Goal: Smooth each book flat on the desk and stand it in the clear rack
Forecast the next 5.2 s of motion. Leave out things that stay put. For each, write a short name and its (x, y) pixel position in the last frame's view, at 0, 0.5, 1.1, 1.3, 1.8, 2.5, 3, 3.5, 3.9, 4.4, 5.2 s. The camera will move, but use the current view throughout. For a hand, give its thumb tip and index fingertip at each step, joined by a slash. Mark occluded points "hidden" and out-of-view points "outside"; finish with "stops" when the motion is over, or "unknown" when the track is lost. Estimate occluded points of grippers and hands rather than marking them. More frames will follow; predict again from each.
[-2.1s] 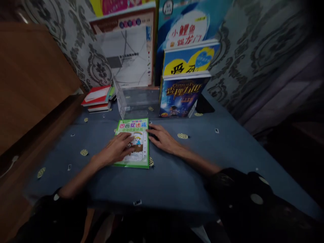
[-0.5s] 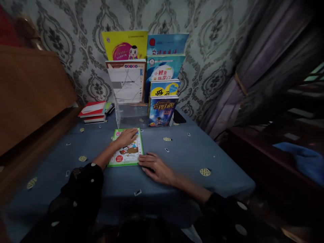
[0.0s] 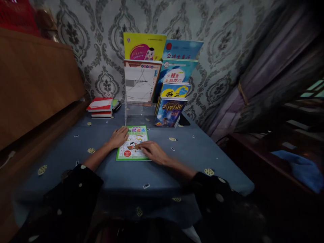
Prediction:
green picture puzzle book: (134, 142) (134, 142) (134, 142) (134, 142) (134, 142) (134, 145) (135, 126) (139, 130) (145, 67) (143, 78) (143, 83)
left hand: (128, 135)/(129, 129) (129, 135)/(129, 129) (127, 135)/(128, 129) (126, 133)/(128, 128) (119, 128)/(119, 126) (124, 127)/(128, 129) (120, 109)/(125, 116) (132, 125)/(131, 108) (140, 70)/(131, 60) (136, 77)/(131, 68) (133, 78)/(132, 76)
right hand: (141, 149)/(138, 149) (141, 132)/(141, 128) (141, 151)/(141, 142) (141, 151)/(141, 141) (139, 150)/(140, 140) (140, 150)/(140, 136) (148, 128)/(150, 117) (152, 122)/(149, 113) (163, 70)/(160, 69) unknown

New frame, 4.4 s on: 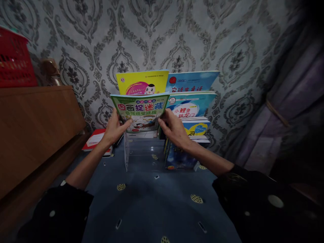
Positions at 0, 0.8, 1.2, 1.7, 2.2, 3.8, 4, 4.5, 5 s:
left hand: (132, 119)/(125, 108) (128, 118)/(128, 115) (128, 119)/(127, 117) (127, 118)/(127, 115) (126, 118)/(119, 100) (125, 115)/(121, 95) (115, 120)/(107, 101) (107, 152)/(107, 142) (103, 148)/(106, 144)

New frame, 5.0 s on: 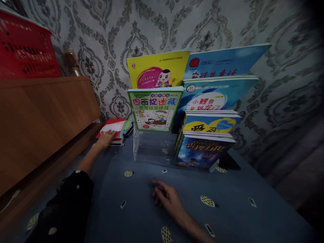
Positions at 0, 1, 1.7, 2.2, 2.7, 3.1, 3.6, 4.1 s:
red picture puzzle book: (112, 128) (109, 183) (117, 200) (145, 198) (143, 196) stops
left hand: (115, 137)/(118, 133) (108, 174)/(108, 164) (114, 191)/(113, 176) (140, 187)/(138, 172) (140, 179)/(136, 166) (149, 175)/(149, 164) (161, 177)/(165, 169) (158, 201)/(166, 190)
right hand: (152, 186)/(147, 184) (152, 189)/(147, 186) (154, 191)/(147, 187) (156, 191)/(150, 184) (159, 193)/(153, 184) (162, 199)/(155, 186) (162, 198)/(154, 185) (169, 189)/(163, 177)

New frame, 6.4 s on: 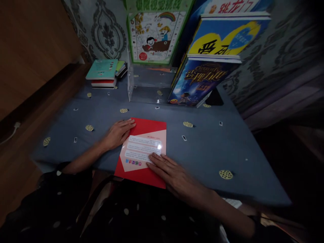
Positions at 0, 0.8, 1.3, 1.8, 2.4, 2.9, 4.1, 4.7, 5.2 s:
red picture puzzle book: (143, 151) (149, 122) (145, 121) stops
left hand: (128, 130)/(137, 125) (130, 125)/(135, 122) (129, 123)/(125, 113) (126, 122)/(127, 116) (129, 110)/(133, 105) (137, 106)/(142, 102) (152, 117)/(164, 116) (149, 142)/(161, 145) (139, 119)/(149, 119)
right hand: (164, 179)/(146, 163) (170, 123)/(163, 116) (157, 116)/(155, 110) (155, 122)/(154, 112) (156, 123)/(154, 117) (157, 124)/(153, 117) (166, 120)/(166, 104) (162, 120)/(157, 112) (159, 121)/(154, 116)

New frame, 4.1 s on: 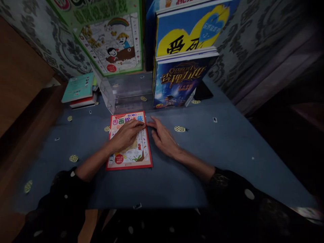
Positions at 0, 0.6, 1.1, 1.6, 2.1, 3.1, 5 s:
red picture puzzle book: (129, 139) (129, 139) (129, 139) (129, 139) (129, 139) (129, 139) (134, 133)
left hand: (137, 131)/(150, 127) (138, 165)/(152, 165) (124, 137)/(135, 134) (112, 122)/(120, 119) (114, 123)/(122, 121) (134, 146)/(142, 138) (159, 155)/(169, 146)
right hand: (152, 131)/(148, 114) (149, 133)/(142, 124) (146, 135)/(140, 129) (112, 148)/(106, 141) (109, 184)/(102, 168) (141, 172)/(132, 157) unknown

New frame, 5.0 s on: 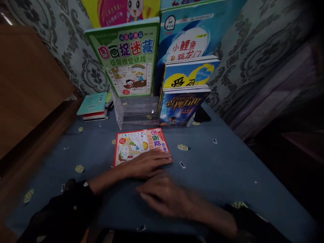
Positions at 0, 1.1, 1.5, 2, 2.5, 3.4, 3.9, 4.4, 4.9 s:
red picture puzzle book: (141, 147) (139, 144) (139, 144) (139, 144) (139, 144) (142, 160) (140, 159) (141, 167) (144, 183)
left hand: (163, 171)/(173, 163) (155, 162)/(157, 155) (150, 159)/(155, 155) (152, 158)/(157, 154) (127, 140)/(129, 136) (131, 193)/(129, 174) (131, 182)/(130, 181) (127, 157)/(126, 146) (134, 152)/(134, 153)

